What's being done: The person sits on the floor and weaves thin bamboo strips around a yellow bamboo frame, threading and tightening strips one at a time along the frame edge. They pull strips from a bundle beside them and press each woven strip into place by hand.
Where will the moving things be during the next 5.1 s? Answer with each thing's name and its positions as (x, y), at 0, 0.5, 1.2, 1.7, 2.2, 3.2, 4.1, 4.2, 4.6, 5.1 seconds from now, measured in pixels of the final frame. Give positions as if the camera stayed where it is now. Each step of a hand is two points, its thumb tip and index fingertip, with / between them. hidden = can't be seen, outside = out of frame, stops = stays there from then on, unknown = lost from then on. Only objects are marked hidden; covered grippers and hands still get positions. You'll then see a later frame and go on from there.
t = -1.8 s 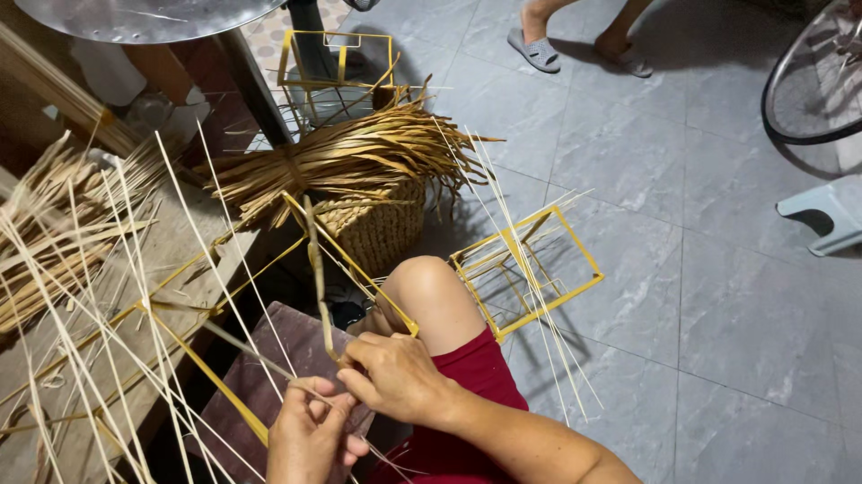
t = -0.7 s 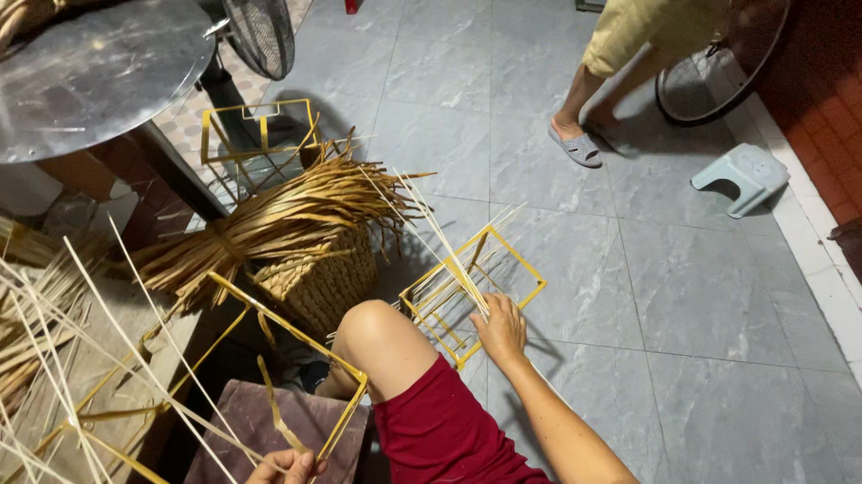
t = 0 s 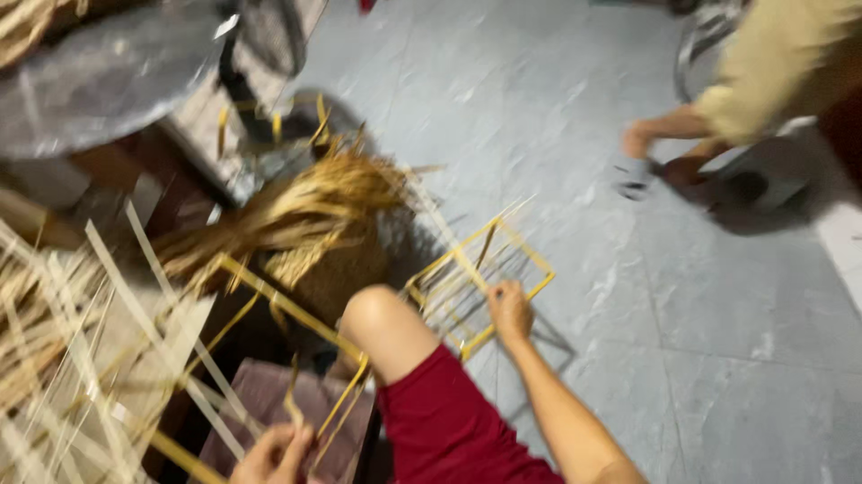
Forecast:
large yellow frame with thin ribs: (162, 423) (155, 438) (171, 431) (173, 431) (182, 446) (213, 458) (201, 444) (201, 443) (201, 436) (201, 433)
flat tan binding strip: (291, 397) (306, 405) (307, 401) (313, 402) (309, 393) (311, 407) (286, 418) (295, 419) (347, 418) (382, 402)
thin pale bamboo strip: hidden (485, 276) (504, 274) (516, 263) (470, 296) (326, 400) (318, 390) (317, 389) (318, 383) (300, 391)
left hand: (308, 413)/(312, 417) (323, 437)/(327, 442) (328, 430)/(333, 435) (335, 426)/(339, 431) (336, 423)/(337, 431) (338, 423)/(332, 426) (331, 421)/(315, 425) (333, 421)/(319, 421) (338, 415)/(347, 399) (337, 407)/(344, 412)
right hand: (488, 280)/(495, 284) (499, 287)/(503, 289) (513, 283)/(514, 285) (524, 269)/(524, 272) unknown

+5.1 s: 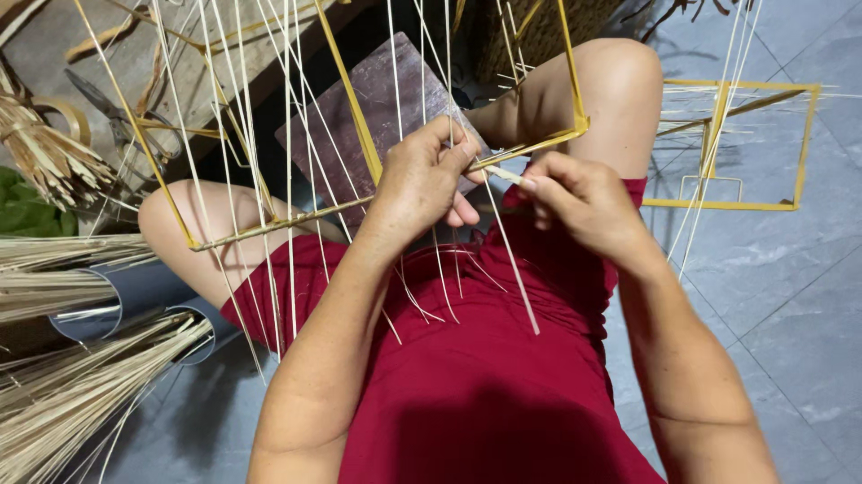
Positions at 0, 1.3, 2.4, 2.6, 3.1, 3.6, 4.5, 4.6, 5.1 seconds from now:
large yellow frame with thin ribs: (334, 54) (342, 57) (348, 62) (343, 55) (345, 75) (346, 62) (344, 69) stops
flat tan binding strip: (509, 176) (546, 159) (548, 175) (576, 150) (492, 58) (487, 49) (488, 58) stops
thin pale bamboo strip: (447, 94) (452, 83) (482, 82) (458, 76) (454, 57) (457, 45) (457, 61) (457, 63) (456, 68)
thin pale bamboo strip: hidden hidden hidden hidden hidden (714, 163) (733, 168) stops
left hand: (472, 143)/(472, 153) (497, 158)/(478, 149) (497, 165)/(474, 108) (497, 155)/(494, 137) (499, 159)/(499, 167) stops
right hand: (529, 180)/(526, 194) (564, 137)/(536, 145) (573, 183)/(554, 193) (576, 122)/(545, 134) (723, 129)/(709, 125) (702, 180)/(708, 191) (726, 192)/(724, 194) stops

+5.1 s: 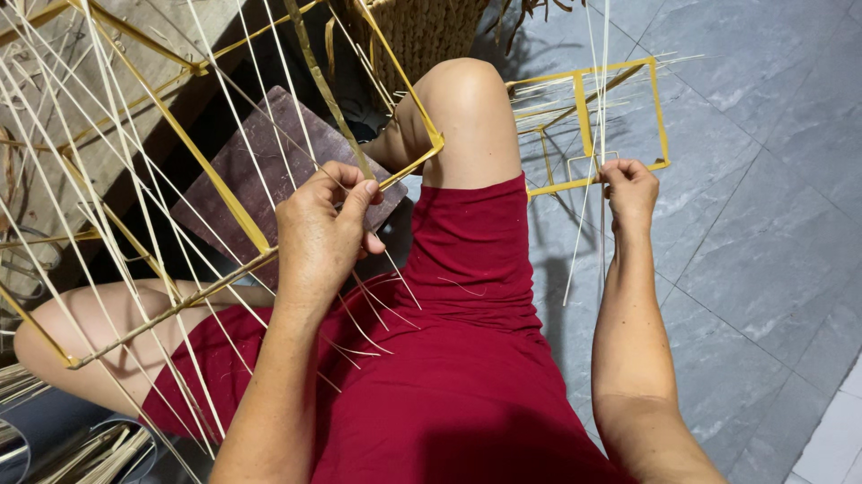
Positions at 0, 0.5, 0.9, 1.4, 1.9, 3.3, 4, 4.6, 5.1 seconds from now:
large yellow frame with thin ribs: (175, 132) (176, 129) (177, 134) (174, 130) (175, 132) (179, 144) (189, 159) (181, 144) (177, 137)
flat tan binding strip: (323, 89) (322, 89) (326, 95) (320, 90) (321, 91) (329, 125) (334, 138) (321, 136) (381, 185)
thin pale bamboo strip: (295, 101) (294, 100) (295, 105) (292, 101) (293, 103) (289, 122) (292, 134) (294, 124) (294, 117)
thin pale bamboo strip: (603, 134) (599, 133) (608, 131) (601, 133) (602, 134) (371, 117) (364, 154) (353, 132) (347, 122)
left hand: (371, 180)/(374, 188) (371, 182)/(373, 190) (370, 183)/(371, 191) (370, 183)/(371, 191) (370, 184)/(371, 192) (366, 179)/(358, 188) (359, 180)/(351, 179) (358, 181)/(351, 148) (370, 166)/(378, 176)
right hand: (605, 160)/(604, 159) (598, 152)/(602, 160) (608, 145)/(606, 151) (598, 144)/(603, 151) (602, 144)/(605, 148) (358, 21)/(362, 35) (344, 113)/(351, 124) (403, 202)/(388, 170) (391, 182)/(377, 177)

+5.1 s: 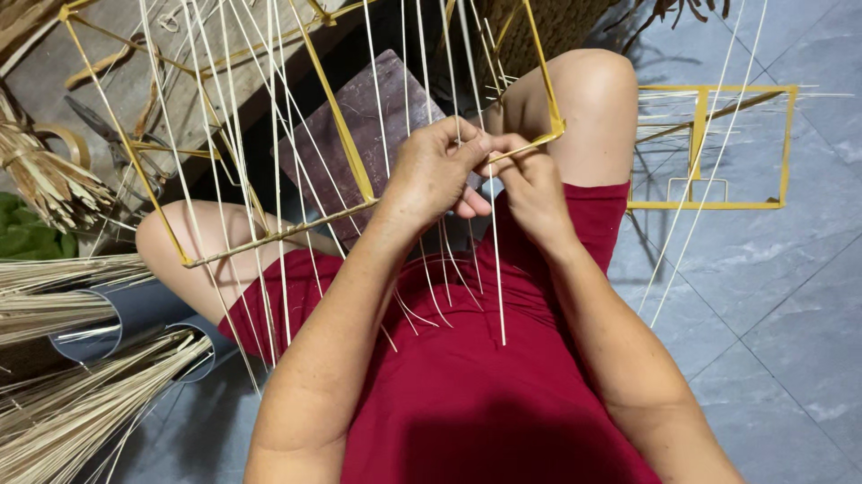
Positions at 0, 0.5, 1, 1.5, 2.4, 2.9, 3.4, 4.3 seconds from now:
large yellow frame with thin ribs: (319, 73) (321, 68) (321, 69) (320, 67) (322, 54) (322, 56) (319, 46) (316, 50)
flat tan binding strip: (485, 159) (511, 164) (490, 91) (517, 160) (516, 161) (561, 158) (511, 88) (498, 89)
thin pale bamboo strip: (426, 74) (425, 65) (427, 68) (426, 65) (431, 51) (433, 59) (430, 67) (436, 52)
thin pale bamboo strip: (474, 87) (449, 78) (455, 78) (455, 70) (457, 55) (461, 63) (457, 55) (459, 46)
left hand: (485, 135)/(488, 148) (486, 152)/(480, 143) (496, 141)/(489, 150) (485, 157)/(485, 136) (500, 155)/(497, 130) (513, 146)/(512, 136) (513, 135)/(511, 149) (505, 134)/(500, 136)
right hand: (493, 158)/(479, 151) (536, 163)/(526, 182) (531, 174)/(521, 137) (539, 160)/(529, 175) (525, 166)/(517, 167) (552, 122)/(524, 117) (729, 163)/(736, 164) outside

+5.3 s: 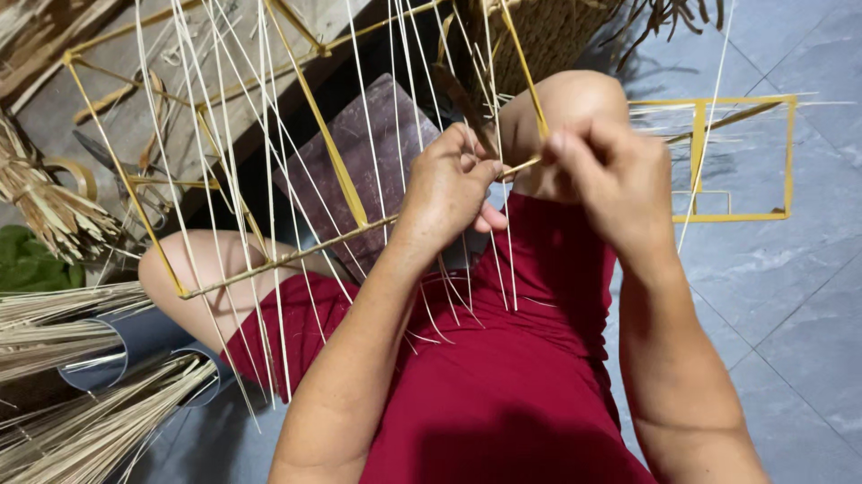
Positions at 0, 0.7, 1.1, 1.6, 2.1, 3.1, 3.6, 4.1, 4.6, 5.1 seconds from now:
flat tan binding strip: (465, 108) (445, 75) (454, 111) (511, 177) (540, 160) (551, 158) (523, 160) (549, 151) (523, 85) (518, 77)
thin pale bamboo strip: (498, 121) (492, 125) (495, 128) (494, 125) (497, 111) (503, 109) (510, 107) (491, 88) (512, 96) (512, 89)
thin pale bamboo strip: (704, 148) (704, 148) (704, 148) (704, 148) (704, 148) (704, 148) (704, 148) (704, 148) (704, 170) (701, 166)
left hand: (497, 161)/(486, 157) (488, 161)/(482, 147) (495, 158)/(510, 161) (498, 152)/(505, 158) (512, 159)/(491, 156) (521, 183)/(522, 162) (521, 175)/(520, 161) (520, 158)/(516, 147) (530, 149)/(526, 161) (526, 147)/(524, 156)
right hand: (547, 144)/(540, 154) (514, 225)/(508, 232) (521, 201)/(506, 166) (532, 183)/(525, 188) (579, 151)/(550, 158) (563, 147)/(541, 150) (534, 189)/(525, 173) (565, 143)/(549, 156) (709, 175)/(719, 170) (683, 199)/(691, 202)

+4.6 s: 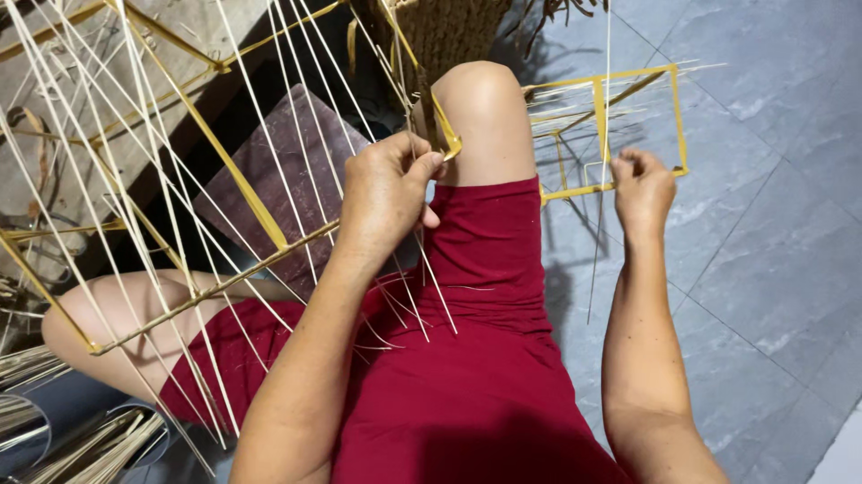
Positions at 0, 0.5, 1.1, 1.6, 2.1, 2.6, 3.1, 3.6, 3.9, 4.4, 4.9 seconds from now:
large yellow frame with thin ribs: (202, 128) (200, 124) (204, 128) (207, 131) (210, 131) (216, 142) (211, 138) (209, 130) (209, 121) (210, 127) (223, 116)
flat tan binding strip: (420, 94) (414, 87) (401, 92) (394, 95) (397, 94) (398, 103) (395, 96) (385, 94) (434, 167) (437, 167) (472, 130)
thin pale bamboo strip: (318, 121) (315, 116) (313, 110) (316, 111) (317, 113) (323, 123) (319, 118) (318, 110) (319, 102) (322, 107) hidden
thin pale bamboo strip: (337, 114) (335, 109) (334, 105) (335, 105) (337, 108) (345, 117) (341, 112) (339, 103) (339, 94) (346, 96) hidden
thin pale bamboo strip: (405, 108) (404, 101) (409, 105) (381, 97) (383, 96) (365, 117) (357, 110) (357, 104) (355, 97) (357, 101) hidden
thin pale bamboo strip: (605, 151) (603, 147) (739, 76) (406, 62) (410, 68) (423, 121) (420, 115) (425, 121) (426, 118) (425, 123) (410, 94)
left hand: (437, 153)/(436, 165) (433, 152)/(434, 160) (432, 147)/(429, 158) (428, 150)/(423, 162) (429, 150)/(423, 161) (428, 153)/(421, 149) (428, 152)/(412, 141) (428, 148)/(408, 130) (430, 142)/(433, 137) (439, 131)/(443, 151) (460, 141)/(443, 138)
right hand: (610, 155)/(619, 149) (594, 178)/(601, 180) (813, 66)/(773, 102) outside/(590, 5) outside/(469, 14) (426, 84)/(430, 84) (425, 97)/(434, 98) (468, 176)/(455, 162) (433, 187)/(426, 148) (451, 178)/(440, 180) (485, 108)/(482, 129)

